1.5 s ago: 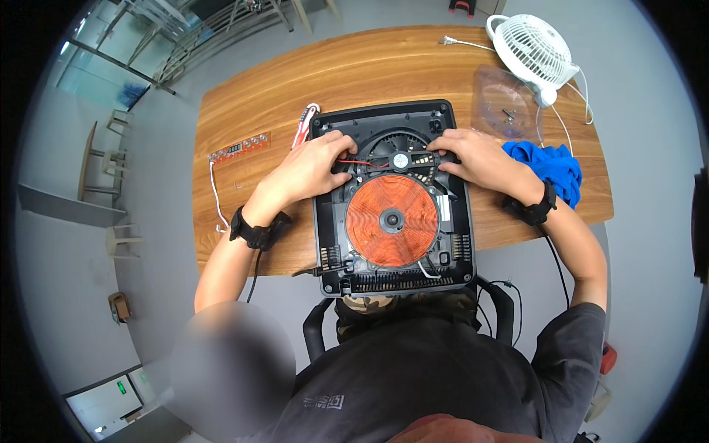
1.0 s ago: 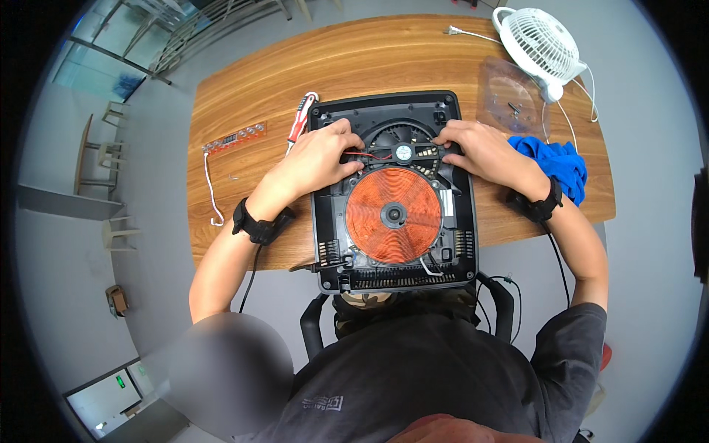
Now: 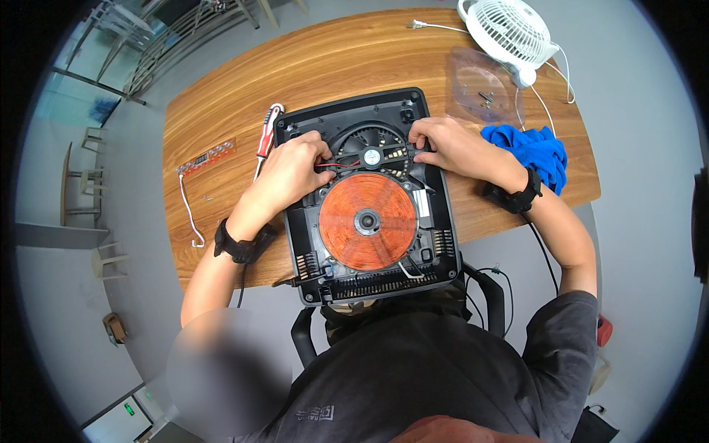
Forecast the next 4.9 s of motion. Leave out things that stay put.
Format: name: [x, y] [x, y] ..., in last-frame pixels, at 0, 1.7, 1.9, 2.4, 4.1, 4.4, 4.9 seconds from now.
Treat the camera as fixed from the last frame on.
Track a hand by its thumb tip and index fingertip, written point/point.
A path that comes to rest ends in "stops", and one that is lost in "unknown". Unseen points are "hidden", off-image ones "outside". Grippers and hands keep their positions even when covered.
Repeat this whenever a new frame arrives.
left hand: [328, 176]/[323, 159] [278, 192]/[270, 177] [279, 195]/[274, 187] [276, 238]/[276, 218] [313, 244]/[316, 237] [318, 239]/[318, 232] [325, 242]/[321, 237]
right hand: [418, 160]/[419, 143] [425, 159]/[422, 140] [425, 158]/[423, 139] [373, 159]/[360, 143] [340, 186]/[333, 179] stops

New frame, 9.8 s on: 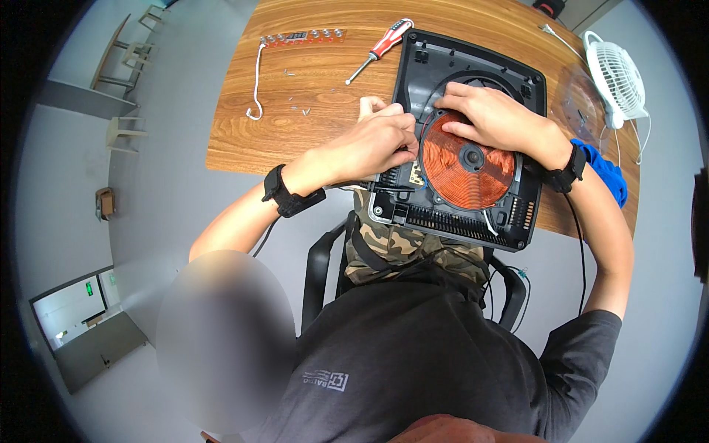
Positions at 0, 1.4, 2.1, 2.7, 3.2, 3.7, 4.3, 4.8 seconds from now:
black cooling fan with red wire: hidden hidden hidden [477, 84] [477, 84] [473, 88] [467, 93] [467, 96]
left hand: [411, 162]/[409, 155] [410, 160]/[408, 156] [409, 160]/[409, 156] [409, 165]/[408, 161] [409, 159]/[402, 160] [397, 155]/[407, 143] [389, 167]/[390, 164] [408, 124]/[419, 116]
right hand: [452, 128]/[441, 105] [447, 131]/[445, 107] [448, 133]/[444, 106] [450, 136]/[441, 105] [449, 140]/[442, 106] [457, 131]/[445, 106] [483, 123]/[475, 107] [486, 117]/[471, 94]

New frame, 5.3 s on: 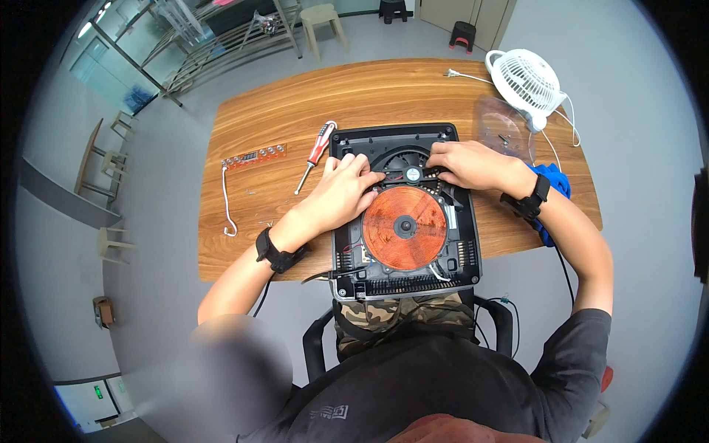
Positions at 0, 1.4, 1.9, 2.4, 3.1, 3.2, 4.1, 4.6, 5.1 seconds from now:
stars-and-stripes screwdriver: [317, 152] [297, 130] [277, 160] [297, 138] [338, 137] [345, 134] [442, 121] [451, 120] [463, 120]
small silver screw: [251, 194] hidden hidden hidden hidden hidden [386, 155] [414, 149] [424, 149]
left hand: [375, 196]/[382, 178] [300, 143]/[292, 138] [282, 174]/[277, 165] [260, 202]/[262, 193] [290, 195]/[287, 194] [288, 193]/[285, 193] [377, 155]/[375, 149] [407, 152]/[407, 145] [417, 150]/[418, 144]
right hand: [444, 178]/[433, 166] [351, 123]/[369, 104] [282, 164]/[285, 138] [304, 141]/[308, 118] [348, 138]/[352, 115] [353, 135]/[357, 113] [453, 122]/[458, 99] [463, 119]/[468, 101] [475, 121]/[479, 100]

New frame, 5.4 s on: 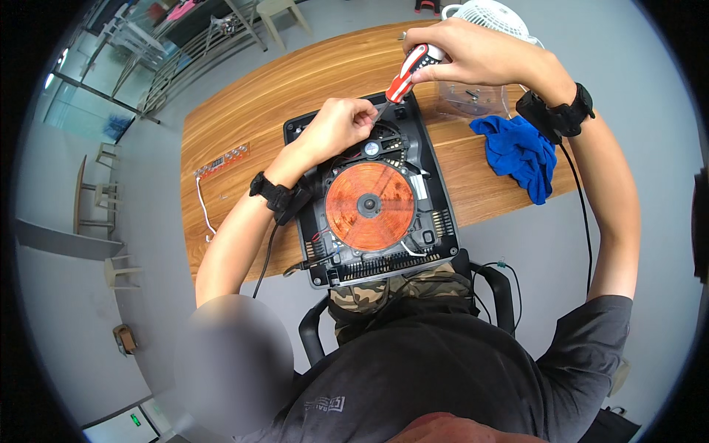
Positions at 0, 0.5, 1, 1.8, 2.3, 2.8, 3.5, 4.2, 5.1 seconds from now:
stars-and-stripes screwdriver: [401, 85] [411, 80] [397, 96] [431, 102] [438, 105] [431, 106] [417, 101] [396, 108] [391, 125]
small silver screw: [374, 123] [386, 122] [379, 142] hidden hidden hidden hidden hidden hidden
left hand: [369, 126]/[371, 118] [380, 126]/[384, 117] [375, 147]/[377, 137] [412, 148]/[413, 139] [419, 150]/[419, 138] [416, 150]/[415, 141] [400, 138]/[401, 132] [386, 149]/[386, 140] [375, 160]/[374, 156]
right hand: [413, 80]/[418, 58] [422, 67]/[429, 52] [403, 76]/[413, 65] [418, 86]/[445, 63] [429, 93]/[452, 68] [420, 97]/[439, 70] [416, 86]/[429, 66] [386, 110]/[396, 75] [381, 134]/[392, 101]

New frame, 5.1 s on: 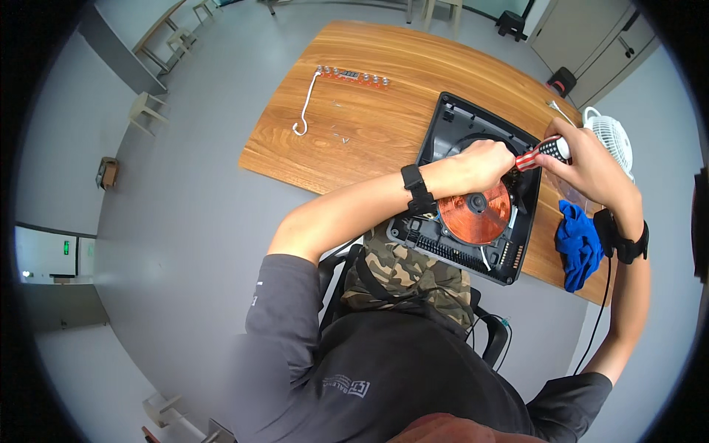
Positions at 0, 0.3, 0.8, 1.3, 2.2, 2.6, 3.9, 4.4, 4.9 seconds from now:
stars-and-stripes screwdriver: [532, 159] [529, 160] [531, 162] [532, 164] [537, 146] [531, 145] [509, 137] stops
left hand: [491, 173]/[492, 170] [490, 173]/[490, 171] [493, 178]/[492, 171] [495, 177]/[496, 172] [488, 160]/[496, 153] [478, 159]/[485, 152] [326, 120]/[330, 120] [324, 126]/[329, 120] [333, 138]/[332, 134]
right hand: [539, 160]/[554, 146] [537, 161]/[551, 147] [541, 165]/[554, 151] [543, 165]/[557, 154] [548, 138]/[561, 136] [543, 142]/[559, 141] [520, 136]/[541, 131] stops

